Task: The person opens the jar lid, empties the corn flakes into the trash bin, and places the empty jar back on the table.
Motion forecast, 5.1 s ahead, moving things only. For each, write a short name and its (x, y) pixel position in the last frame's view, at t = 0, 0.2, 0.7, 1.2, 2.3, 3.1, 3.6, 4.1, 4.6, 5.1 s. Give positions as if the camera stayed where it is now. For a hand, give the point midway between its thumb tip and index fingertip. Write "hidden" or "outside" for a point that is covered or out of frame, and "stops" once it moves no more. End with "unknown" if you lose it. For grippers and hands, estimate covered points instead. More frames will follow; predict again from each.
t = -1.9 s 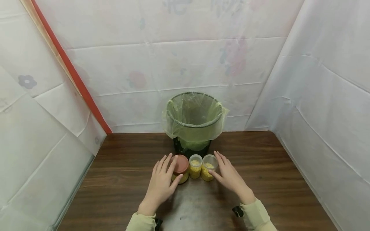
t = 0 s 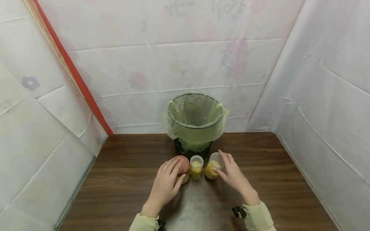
clear plastic jar of corn flakes: (213, 167) (213, 167) (214, 165) (213, 163) (202, 168) (199, 172) (199, 171) (196, 168) (194, 165) (196, 162)
clear plastic jar lid: (217, 160) (218, 160) (220, 158) (222, 157) (215, 159) (210, 162) (208, 161) (206, 160) (205, 157) (206, 155)
left hand: (179, 169) (180, 168) (183, 167) (187, 168) (193, 173) (191, 173) (190, 173) (188, 170) (185, 166) (186, 163)
right hand: (211, 160) (212, 160) (214, 159) (215, 158) (209, 159) (203, 163) (201, 162) (202, 155) (201, 151) (200, 150)

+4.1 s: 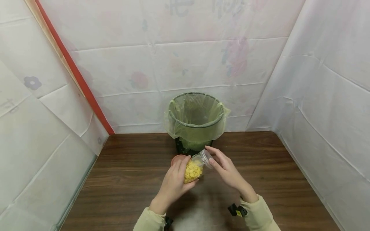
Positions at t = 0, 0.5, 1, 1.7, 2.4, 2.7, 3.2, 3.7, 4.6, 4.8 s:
left hand: (189, 169) (186, 165) (187, 162) (187, 162) (187, 162) (188, 164) (188, 166) (188, 166) (184, 164) (183, 164)

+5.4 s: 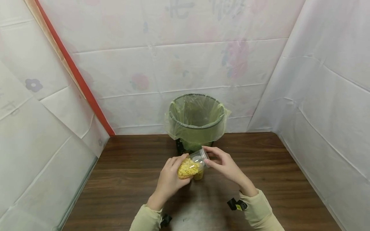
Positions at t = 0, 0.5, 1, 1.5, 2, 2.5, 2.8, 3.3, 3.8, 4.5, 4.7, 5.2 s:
left hand: (185, 167) (185, 168) (188, 170) (190, 170) (189, 167) (189, 168) (189, 170) (191, 171) (191, 172) (188, 169) (188, 169) (189, 172)

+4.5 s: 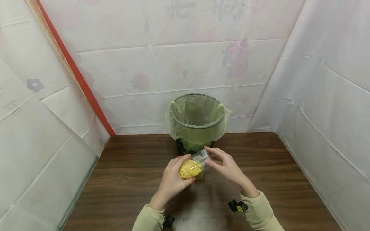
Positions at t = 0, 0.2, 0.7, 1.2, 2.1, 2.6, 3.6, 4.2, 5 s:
clear plastic jar of corn flakes: (194, 165) (194, 165) (194, 167) (194, 167) (194, 164) (190, 162) (179, 162) (174, 162) (164, 164)
clear plastic jar lid: (207, 156) (207, 156) (208, 157) (208, 155) (212, 153) (217, 155) (222, 159) (225, 156) (228, 154)
left hand: (188, 168) (188, 169) (189, 171) (190, 171) (189, 168) (186, 167) (176, 167) (171, 167) (162, 167)
right hand: (200, 155) (200, 156) (202, 157) (202, 155) (207, 154) (210, 155) (213, 159) (216, 156) (220, 154)

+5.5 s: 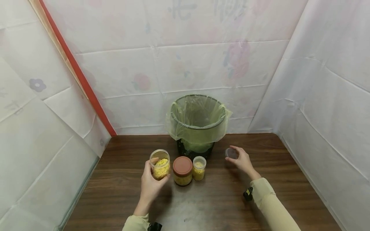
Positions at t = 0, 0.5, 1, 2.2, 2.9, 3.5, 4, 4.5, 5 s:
clear plastic jar of corn flakes: (160, 165) (154, 167) (153, 168) (145, 166) stops
left hand: (158, 168) (152, 170) (152, 171) (144, 170) stops
right hand: (224, 153) (227, 152) (230, 152) (233, 151) (233, 151) (233, 152) (233, 152) (232, 152) (234, 149)

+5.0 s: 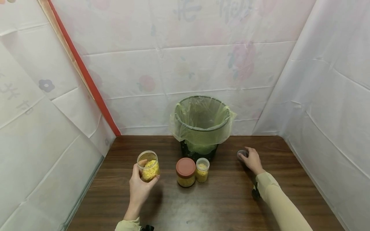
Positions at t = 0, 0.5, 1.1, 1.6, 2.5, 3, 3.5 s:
clear plastic jar of corn flakes: (149, 166) (151, 163) (152, 155) (155, 152) (158, 148) (162, 141) (166, 135)
left hand: (147, 169) (149, 167) (151, 158) (154, 157) (156, 149) (159, 143) (159, 138)
right hand: (238, 151) (238, 149) (239, 143) (236, 137) (226, 125) (221, 122) (220, 121)

